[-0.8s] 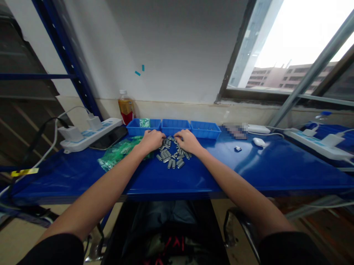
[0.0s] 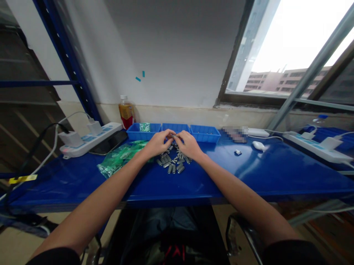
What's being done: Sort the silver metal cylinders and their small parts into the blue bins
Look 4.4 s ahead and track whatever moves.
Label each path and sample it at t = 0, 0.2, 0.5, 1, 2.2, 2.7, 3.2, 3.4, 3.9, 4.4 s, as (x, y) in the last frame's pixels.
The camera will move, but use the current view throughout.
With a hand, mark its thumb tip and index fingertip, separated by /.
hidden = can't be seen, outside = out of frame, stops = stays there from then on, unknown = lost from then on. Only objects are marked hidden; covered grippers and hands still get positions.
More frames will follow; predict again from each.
left hand: (173, 138)/(175, 136) (172, 136)/(173, 137) (171, 134)/(171, 141) (173, 149)/(167, 150) unknown
right hand: (175, 138)/(174, 140) (175, 138)/(174, 136) (176, 135)/(176, 136) (188, 130)/(190, 132) (179, 132)/(181, 138) (168, 144)/(173, 148) (169, 137)/(173, 151) (169, 133)/(171, 149) (174, 133)/(174, 139) (173, 137)/(173, 141)

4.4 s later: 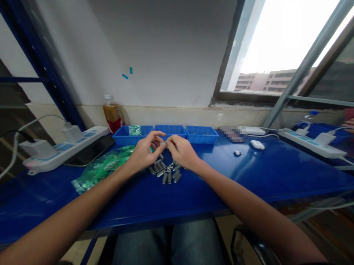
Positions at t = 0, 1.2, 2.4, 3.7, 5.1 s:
left hand: (166, 145)/(165, 137) (159, 154)/(159, 152) (166, 144)/(166, 147) (167, 145)/(168, 143) (159, 156)/(166, 156)
right hand: (167, 142)/(167, 147) (184, 131)/(187, 134) (169, 146)/(169, 142) (169, 142)/(171, 147) (183, 133)/(185, 135)

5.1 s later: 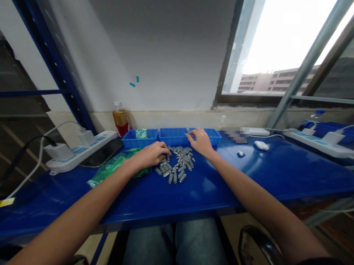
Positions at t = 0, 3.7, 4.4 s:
left hand: (165, 157)/(172, 157) (170, 146)/(171, 147) (169, 146)/(172, 140)

